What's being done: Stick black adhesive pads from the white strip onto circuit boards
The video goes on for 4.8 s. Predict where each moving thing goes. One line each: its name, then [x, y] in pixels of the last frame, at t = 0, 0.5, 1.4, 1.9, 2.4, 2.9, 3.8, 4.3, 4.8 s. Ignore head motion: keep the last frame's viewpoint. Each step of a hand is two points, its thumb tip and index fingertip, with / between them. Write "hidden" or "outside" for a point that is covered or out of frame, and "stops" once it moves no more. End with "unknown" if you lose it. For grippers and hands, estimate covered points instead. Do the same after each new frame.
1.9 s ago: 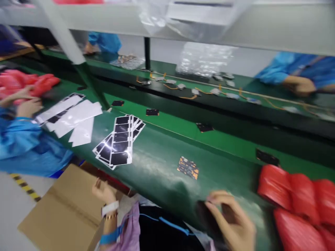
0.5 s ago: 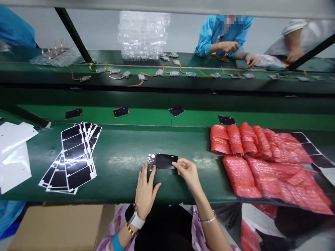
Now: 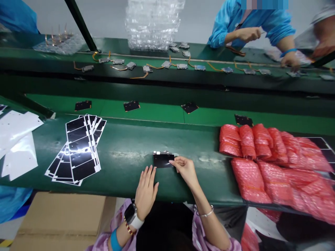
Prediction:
black adhesive pad: [163, 160] [162, 160] [161, 158] [162, 158] [161, 158] [162, 158] [184, 133] [243, 113] [243, 113]
circuit board: [163, 155] [163, 155] [163, 155] [163, 155] [163, 155] [163, 155] [185, 133] [243, 113] [243, 113]
red bubble-wrap packet: [247, 142] [247, 142] [247, 142] [247, 142] [247, 142] [247, 142] [247, 142] [247, 142] [260, 135]
left hand: [155, 182]/[155, 168] [155, 182]/[155, 168] [155, 181]/[155, 167] [155, 181]/[155, 167] [155, 181]/[155, 167] [159, 179]/[158, 163] [102, 168]/[99, 161] unknown
right hand: [169, 161]/[174, 163] [169, 161]/[174, 164] [168, 161]/[174, 163] [169, 161]/[173, 163] [169, 160]/[173, 163] [168, 161]/[173, 163] [181, 144]/[180, 136] [191, 137]/[195, 127] [258, 146]/[264, 143]

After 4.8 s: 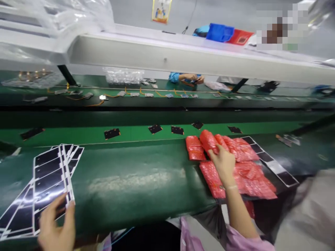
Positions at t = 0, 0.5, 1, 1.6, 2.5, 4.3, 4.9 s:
red bubble-wrap packet: [209, 142] [150, 197] [151, 192] [155, 196] [117, 183] [117, 183] [121, 188]
red bubble-wrap packet: [213, 179] [213, 179] [213, 179] [213, 179] [183, 203] [145, 179] [149, 178]
right hand: [209, 150]/[213, 147] [159, 187]/[155, 183] [156, 190]/[154, 194] [207, 182]/[207, 188] [198, 207]/[192, 201] unknown

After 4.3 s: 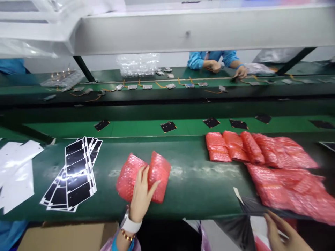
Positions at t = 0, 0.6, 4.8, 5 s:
left hand: [153, 177]/[148, 166] [130, 180]/[126, 182] [137, 177]/[136, 165] [141, 182]/[139, 170]

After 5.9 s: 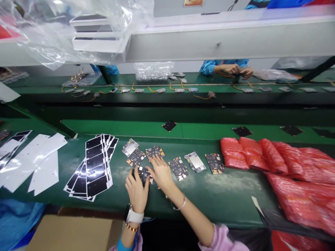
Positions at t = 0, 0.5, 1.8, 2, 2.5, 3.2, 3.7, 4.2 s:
circuit board: [130, 147] [130, 147] [130, 147] [130, 147] [130, 147] [130, 148] [133, 142] [134, 166]
circuit board: [136, 158] [136, 158] [136, 158] [136, 158] [136, 158] [134, 177] [144, 186] [141, 184]
circuit board: [155, 153] [155, 153] [155, 153] [155, 153] [166, 166] stops
circuit board: [163, 179] [163, 180] [183, 191] stops
circuit board: [195, 162] [195, 162] [193, 154] [187, 164] [187, 173] stops
circuit board: [215, 163] [215, 163] [215, 163] [215, 163] [209, 166] [212, 174] stops
circuit board: [144, 174] hidden [158, 184] [161, 185] stops
left hand: [146, 175]/[138, 166] [152, 168]/[158, 159] [183, 197]/[179, 180] [175, 181]/[170, 166] [168, 180]/[170, 169] [135, 184]/[132, 176] [133, 187]/[129, 177] [90, 182]/[86, 186]
right hand: [151, 165]/[150, 158] [171, 195]/[160, 181] [200, 161]/[192, 154] [195, 160]/[187, 157] [215, 174]/[208, 163] [132, 157]/[139, 148] [136, 148]/[134, 145] [131, 172]/[130, 160]

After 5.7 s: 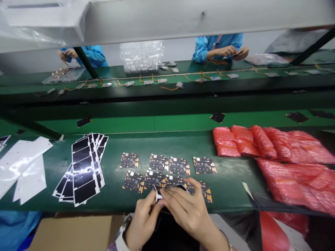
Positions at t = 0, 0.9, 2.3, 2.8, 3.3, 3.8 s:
white strip of black pads: [166, 192] [185, 196] [166, 184] stops
black adhesive pad: hidden [200, 183] [213, 162] stops
left hand: [161, 200]/[163, 202] [171, 197]/[174, 181] [156, 189]/[161, 180] [156, 190]/[160, 180] [160, 187]/[162, 180] [159, 187]/[162, 180]
right hand: [164, 198]/[157, 194] [204, 184]/[199, 175] [215, 164]/[218, 170] stops

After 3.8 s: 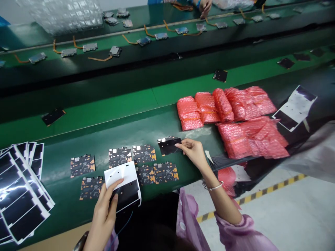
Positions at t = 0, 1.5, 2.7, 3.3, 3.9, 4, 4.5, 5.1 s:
circuit board: [169, 143] [144, 98] [132, 107] stops
white strip of black pads: [123, 186] [115, 197] [131, 193] [128, 207] [99, 209] stops
black adhesive pad: [170, 146] [143, 98] [132, 107] stops
black adhesive pad: [126, 194] [116, 205] [156, 164] [118, 205] [145, 158] stops
left hand: [117, 192]/[122, 181] [101, 205]/[91, 184] [121, 211]/[114, 188] [117, 205]/[120, 187] [93, 206]/[89, 188] [90, 206]/[86, 189] stops
right hand: [176, 144]/[181, 148] [140, 112]/[144, 100] [160, 168]/[154, 164] [125, 199]/[128, 181] [147, 153]/[156, 155] [146, 153]/[155, 154] stops

